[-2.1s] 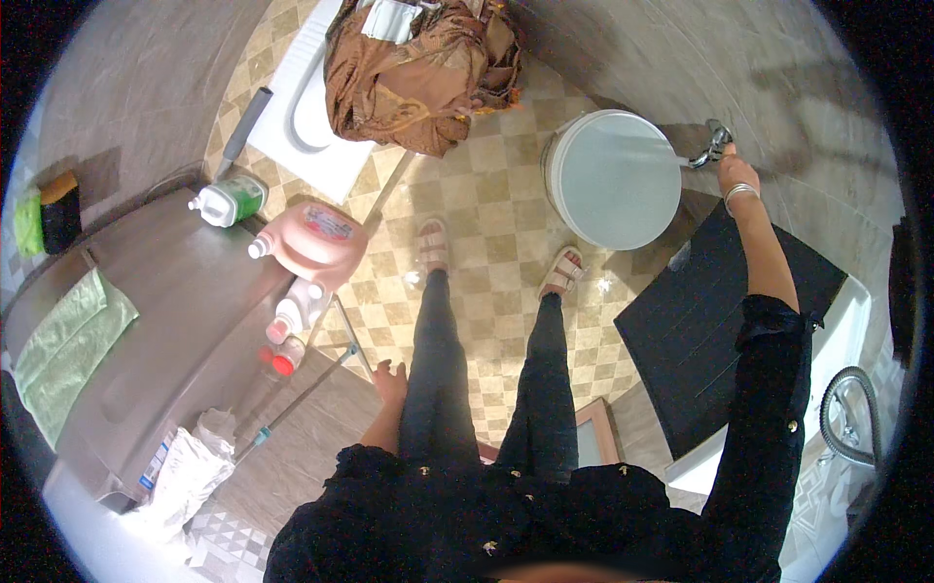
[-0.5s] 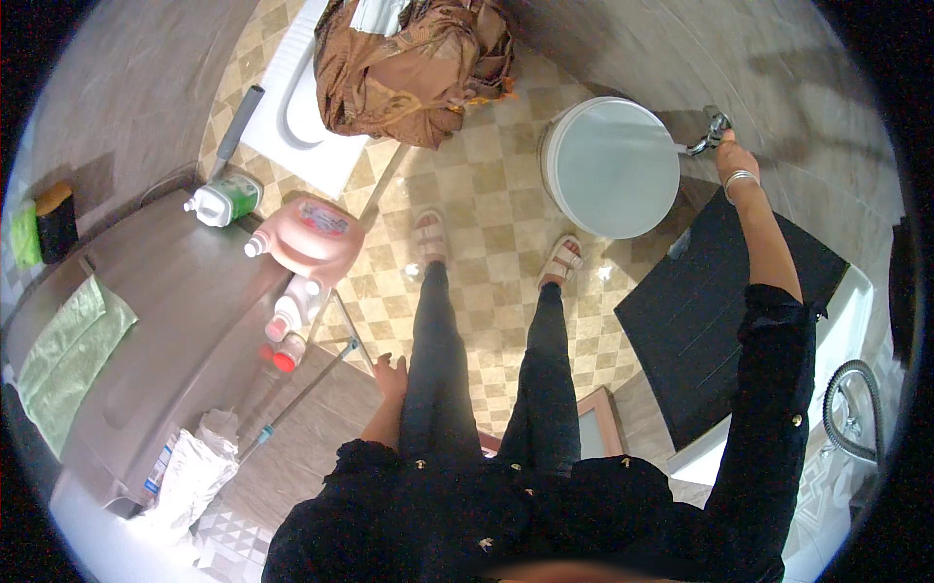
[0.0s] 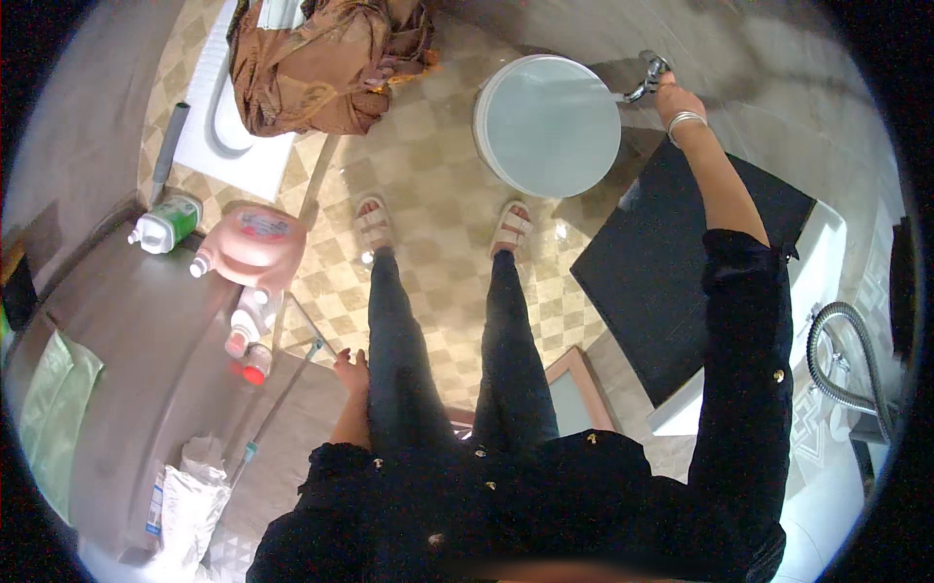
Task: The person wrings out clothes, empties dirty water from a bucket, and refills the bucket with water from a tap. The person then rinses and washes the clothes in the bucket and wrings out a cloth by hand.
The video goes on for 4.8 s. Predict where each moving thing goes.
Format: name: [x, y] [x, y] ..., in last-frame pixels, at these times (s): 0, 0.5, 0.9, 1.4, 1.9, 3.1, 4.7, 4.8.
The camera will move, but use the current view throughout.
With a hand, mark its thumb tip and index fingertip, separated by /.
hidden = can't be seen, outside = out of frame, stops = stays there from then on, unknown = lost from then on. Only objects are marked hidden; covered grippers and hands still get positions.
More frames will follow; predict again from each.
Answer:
brown patterned curtain: [324, 70] [324, 70] [324, 70] [324, 70] [324, 70] [335, 52] [232, 138] [227, 147]
right hand: [666, 88]/[669, 88] [667, 88]/[670, 89] [669, 88]/[671, 87] [668, 94]/[670, 89] [665, 82]/[671, 90] [675, 108]/[676, 98] [666, 95]/[671, 83] [663, 91]/[669, 76]

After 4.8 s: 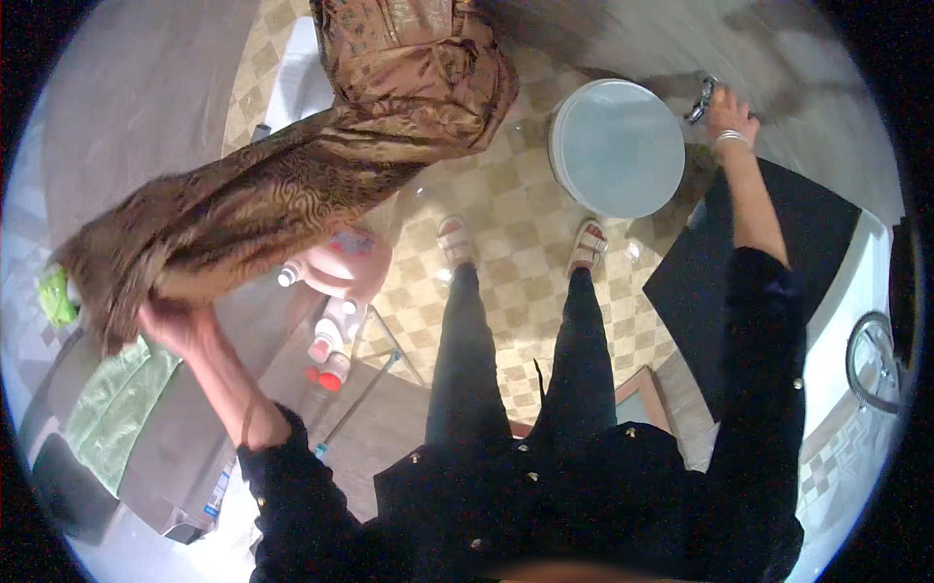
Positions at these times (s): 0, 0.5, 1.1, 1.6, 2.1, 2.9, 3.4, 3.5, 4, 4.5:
brown patterned curtain: [321, 168] [307, 265] [397, 219] [414, 216] [380, 299] [384, 307] [646, 137] [663, 151] [618, 184] [565, 179]
left hand: [139, 291]/[140, 259] [242, 534]/[226, 502] unknown
right hand: [718, 109]/[722, 93] [480, 111]/[442, 110] [412, 364]/[405, 347] [466, 364]/[459, 342] [468, 113]/[462, 66] [469, 126]/[475, 110] [787, 264]/[804, 252] [793, 288]/[812, 277] [742, 219]/[748, 204] [644, 225]/[655, 213]

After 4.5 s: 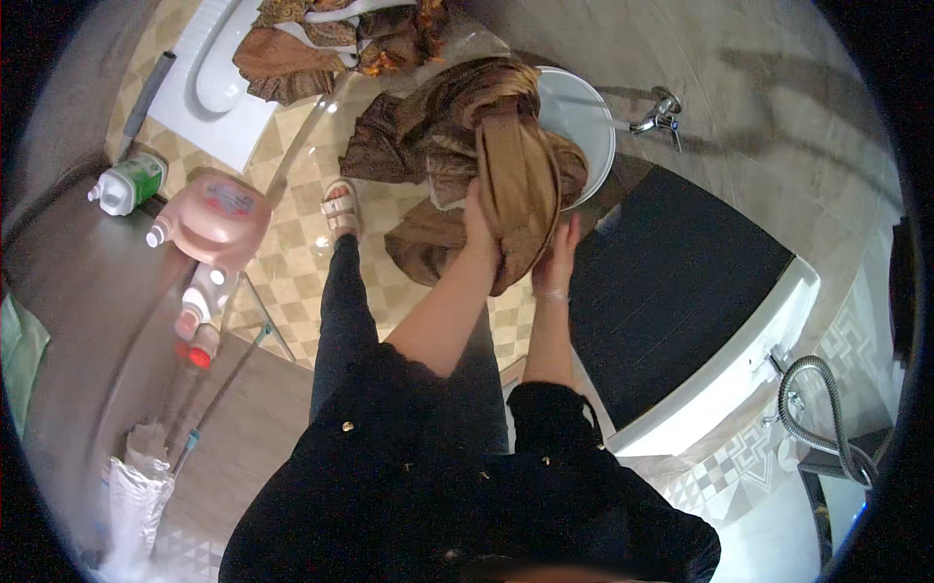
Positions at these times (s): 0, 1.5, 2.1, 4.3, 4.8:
brown patterned curtain: [482, 160] [433, 218] [429, 195] [451, 243] [466, 270]
left hand: [481, 178]/[511, 174] [355, 319]/[372, 309] [355, 285]/[372, 269] [353, 303]/[390, 282] unknown
right hand: [563, 224]/[574, 214] [443, 156]/[419, 125] [432, 143]/[410, 112] [533, 182]/[537, 171] [528, 345]/[517, 331]

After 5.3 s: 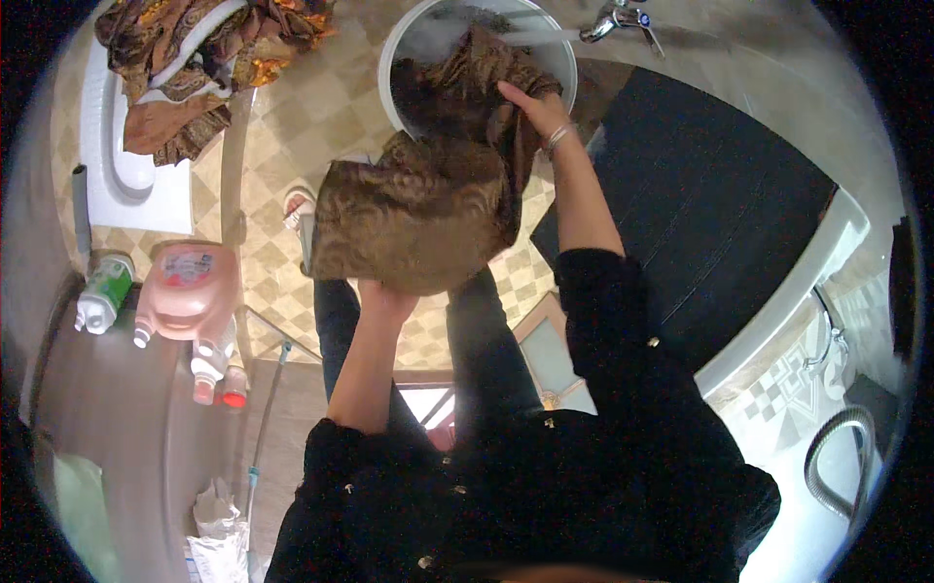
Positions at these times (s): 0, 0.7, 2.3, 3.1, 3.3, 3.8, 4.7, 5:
brown patterned curtain: [438, 182] [381, 184] [468, 103] [440, 102] [453, 116] [476, 103] [463, 118] [445, 111]
right hand: [499, 97]/[514, 96] [386, 118]/[409, 99] [479, 153]/[511, 81] [461, 110]/[474, 85] [461, 111]/[475, 87] [496, 129]/[516, 85] [481, 176]/[489, 121] [450, 162]/[441, 103]

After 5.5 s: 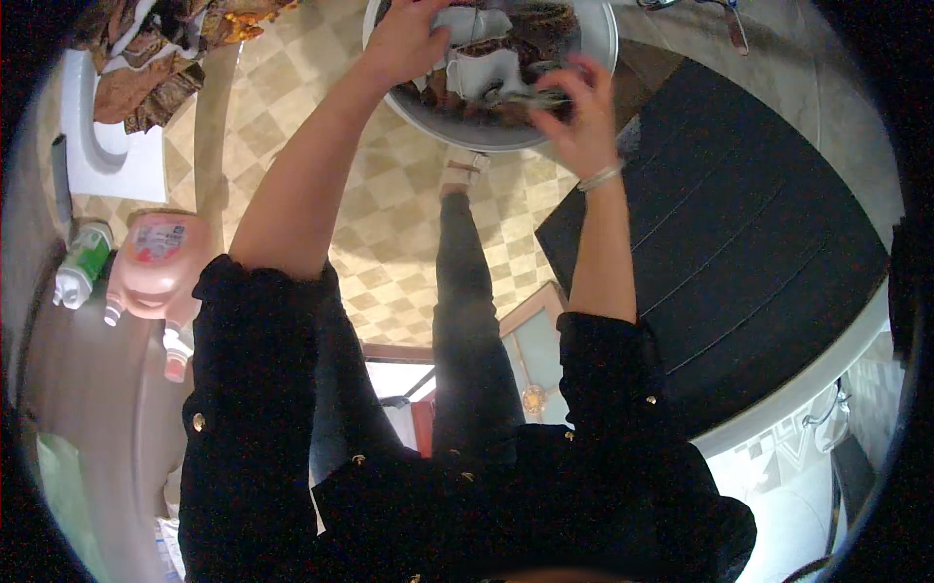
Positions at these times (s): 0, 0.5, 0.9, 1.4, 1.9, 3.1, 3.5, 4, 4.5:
brown patterned curtain: [489, 66] [488, 71] [495, 68] [519, 61] [507, 60] [485, 39] [491, 52] [492, 49] [503, 75]
left hand: [442, 29]/outside [442, 38]/[461, 7] [451, 74]/[463, 44] [483, 71]/[475, 7] [503, 98]/[455, 27] [528, 80]/[519, 61] [440, 39]/[418, 1] [504, 127]/[507, 97] [454, 140]/[433, 81]
right hand: [541, 110]/[550, 80] [510, 136]/[519, 95] [536, 98]/[558, 68] [545, 97]/[591, 81] [502, 100]/[567, 41] [519, 101]/[558, 49] [522, 99]/[559, 69] [534, 71]/[561, 47] [570, 80]/[610, 82]

